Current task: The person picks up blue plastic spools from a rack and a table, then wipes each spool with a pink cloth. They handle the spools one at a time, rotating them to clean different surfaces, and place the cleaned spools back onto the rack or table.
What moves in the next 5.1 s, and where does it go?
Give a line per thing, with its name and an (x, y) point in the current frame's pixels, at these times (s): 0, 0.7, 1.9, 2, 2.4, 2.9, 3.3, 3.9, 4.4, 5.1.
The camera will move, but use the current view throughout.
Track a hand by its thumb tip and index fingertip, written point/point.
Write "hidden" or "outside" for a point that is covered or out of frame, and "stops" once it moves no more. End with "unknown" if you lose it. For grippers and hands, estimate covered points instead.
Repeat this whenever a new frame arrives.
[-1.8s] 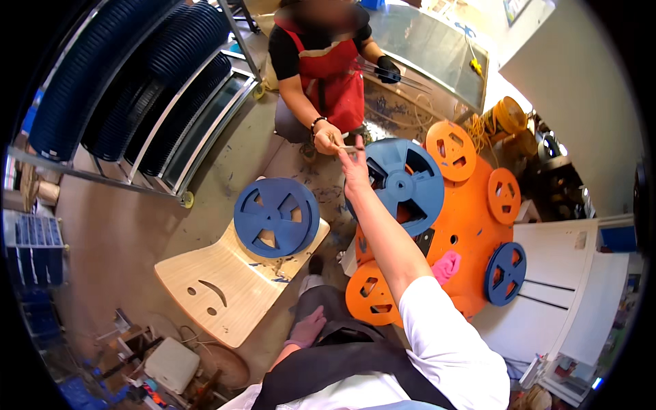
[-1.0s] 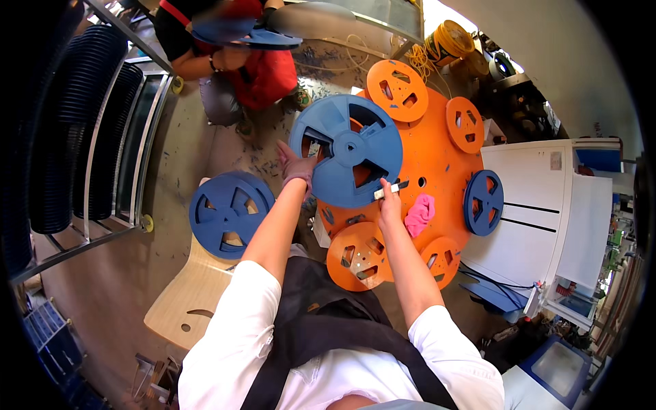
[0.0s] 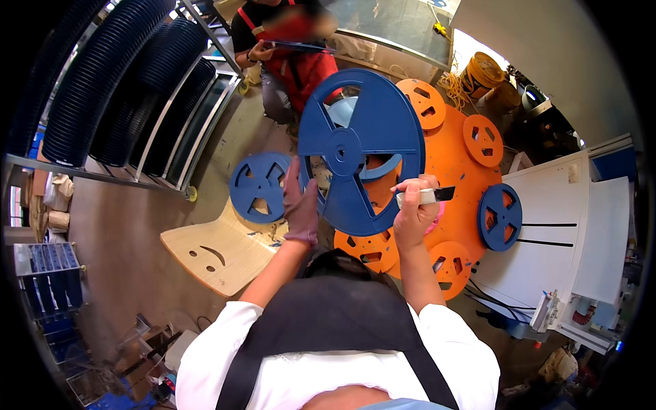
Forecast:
small white-handled knife: (427, 196) (350, 222) (287, 240) (287, 238) (341, 215) (309, 207) (324, 212) (414, 193) (304, 132) (309, 163)
blue plastic spool: (348, 153) (263, 187) (261, 197) (262, 195) (242, 186) (243, 200) (238, 203) (237, 202) (275, 222) (279, 233)
left hand: (313, 181)/(294, 162) (263, 202)/(289, 191) (257, 209)/(293, 194) (259, 209)/(295, 194) (237, 205)/(286, 197) (228, 212)/(276, 208) (224, 219)/(273, 215) (209, 214)/(262, 213) (236, 226)/(296, 240) (246, 230)/(298, 246)
right hand: (412, 185)/(402, 193) (343, 230)/(337, 212) (289, 253)/(302, 258) (288, 245)/(302, 251) (340, 221)/(343, 223) (324, 212)/(321, 210) (339, 219)/(337, 218) (405, 189)/(402, 195) (304, 122)/(304, 131) (306, 165)/(309, 175)

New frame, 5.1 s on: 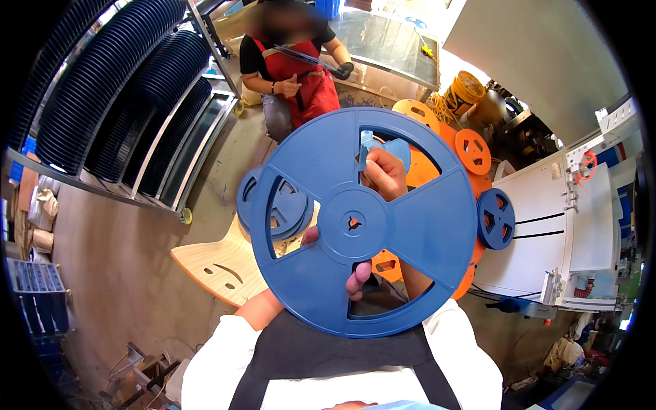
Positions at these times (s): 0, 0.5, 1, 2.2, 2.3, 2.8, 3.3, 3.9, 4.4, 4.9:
small white-handled knife: (365, 164) (376, 155) (377, 176) hidden hidden (396, 231) (410, 194) (424, 222) (387, 229) (372, 255)
blue plastic spool: (358, 222) (366, 224) (364, 219) (330, 200) (306, 190) (260, 205) (270, 205) hidden hidden hidden
blue plastic spool: (356, 144) (356, 144) (356, 144) (356, 144) (356, 144) (356, 144) (368, 150) (378, 166) (372, 175) (390, 195)
left hand: (315, 226)/(374, 235) (325, 227)/(381, 241) (321, 220)/(381, 236) (297, 206)/(353, 205) (280, 200)/(329, 193) (268, 212)/(244, 209) (278, 218)/(256, 213) (376, 202)/(352, 176) (364, 195)/(370, 192) (372, 220)/(363, 183)
right hand: (364, 166)/(362, 176) (378, 148)/(375, 156) (378, 177)/(378, 183) (388, 188)/(388, 190) (394, 202)/(392, 207) (386, 232)/(388, 232) (398, 190)/(403, 196) (407, 216)/(414, 219) (389, 224)/(386, 236) (380, 247)/(381, 253)

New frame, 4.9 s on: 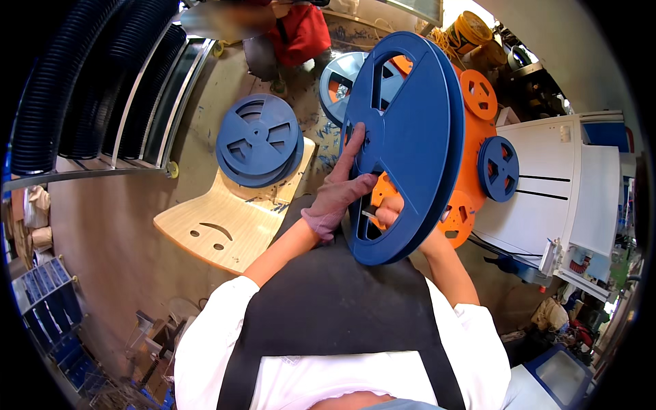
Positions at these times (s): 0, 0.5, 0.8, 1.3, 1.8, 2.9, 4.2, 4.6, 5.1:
small white-handled knife: (371, 214) (442, 161) (395, 163) hidden hidden (371, 88) (402, 189) (392, 166) (404, 139)
blue plastic spool: (395, 147) (325, 134) (320, 144) (321, 153) (320, 146) (358, 180) (236, 139) (257, 135) (258, 143)
blue plastic spool: (354, 89) (354, 89) (354, 89) (354, 89) (354, 89) (354, 89) (354, 89) (354, 89) (338, 65)
left hand: (372, 175)/(360, 127) (322, 165)/(365, 161) (294, 162)/(349, 163) (296, 171)/(348, 170) (292, 167)/(345, 164) (311, 179)/(370, 197) (239, 154)/(235, 145) (268, 144)/(243, 135) (270, 156)/(241, 150)
right hand: (380, 205)/(381, 211) (438, 165)/(433, 166) (406, 169)/(408, 166) (414, 182)/(411, 179) (416, 177)/(419, 179) (377, 87)/(372, 93) (402, 176)/(400, 178) (384, 169)/(383, 170) (394, 131)/(400, 138)

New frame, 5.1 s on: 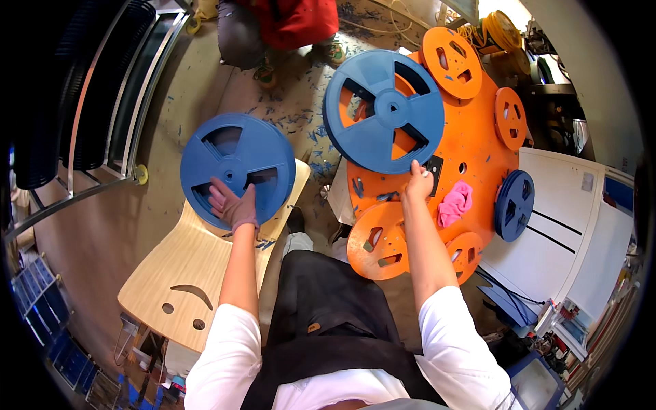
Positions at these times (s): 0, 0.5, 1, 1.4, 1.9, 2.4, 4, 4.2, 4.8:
small white-handled knife: (424, 172) (461, 176) (474, 345) (371, 357) (365, 387) (408, 372) hidden (531, 338) (502, 284)
blue plastic spool: (388, 109) (427, 126) (363, 321) outside outside outside outside outside outside
left hand: (251, 187)/(212, 180) (325, 192)/(285, 157) (381, 297)/(378, 235) (372, 372)/(385, 333) (368, 379)/(383, 349) (344, 392)/(381, 359) outside outside outside
right hand: (414, 160)/(419, 169) (443, 168)/(449, 172) (467, 350)/(450, 343) (381, 365)/(386, 363) (374, 392)/(383, 389) (420, 376)/(416, 374) (457, 364)/(459, 375) (537, 328)/(530, 334) (530, 271)/(506, 263)

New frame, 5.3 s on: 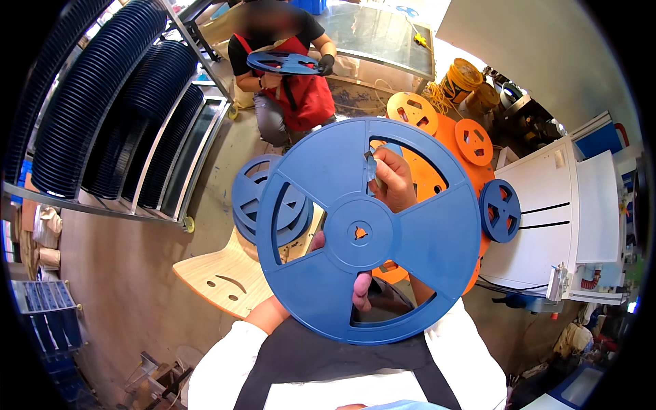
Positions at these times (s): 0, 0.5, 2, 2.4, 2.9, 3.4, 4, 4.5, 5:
small white-handled knife: (372, 167) (381, 169) (403, 199) (400, 195) (409, 230) (370, 230) (364, 246) (362, 257) (431, 215)
blue plastic spool: (364, 232) (368, 232) (272, 205) stops
blue plastic spool: hidden hidden (367, 160) (367, 161) (360, 169) (339, 185) (363, 197) (351, 204) (327, 202)
left hand: (319, 232)/(375, 247) (330, 232)/(375, 251) (283, 218)/(256, 208) (293, 229)/(266, 218) (369, 195)/(333, 168) (351, 211)/(348, 187) (362, 232)/(354, 189) (360, 234)/(364, 215) (306, 218)/(345, 214)
right hand: (374, 158)/(372, 169) (384, 163)/(379, 172) (397, 196)/(399, 200) (391, 191)/(396, 196) (396, 224)/(400, 225) (375, 230)/(375, 235) (371, 249)/(376, 255) (369, 257)/(373, 262) (430, 223)/(428, 221)

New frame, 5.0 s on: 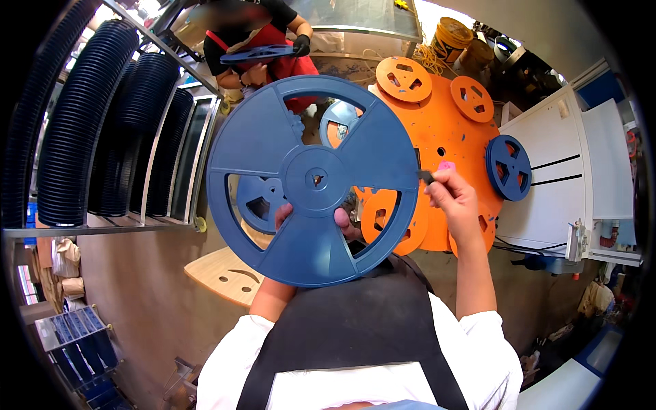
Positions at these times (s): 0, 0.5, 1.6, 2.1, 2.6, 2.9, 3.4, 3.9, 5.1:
small white-handled knife: (427, 178) hidden (378, 133) (373, 130) (368, 156) (384, 120) (368, 135) hidden hidden
blue plastic spool: (316, 180) (320, 188) (364, 206) (366, 212) (366, 205) (372, 206) (364, 209) (283, 186) (269, 182)
left hand: (291, 200)/(333, 190) (300, 205)/(344, 202) (315, 221)/(357, 219) (320, 227)/(365, 232) (324, 225)/(365, 235) (325, 224)/(365, 236) (321, 223)/(360, 235) (259, 206)/(289, 194) (312, 234)/(292, 216)
right hand: (428, 187)/(426, 185) (401, 201)/(400, 199) (380, 133)/(377, 130) (376, 127)/(375, 125) (374, 153)/(374, 152) (383, 118)/(384, 113) (369, 131)/(368, 129) (382, 165)/(380, 164) (470, 210)/(469, 216)

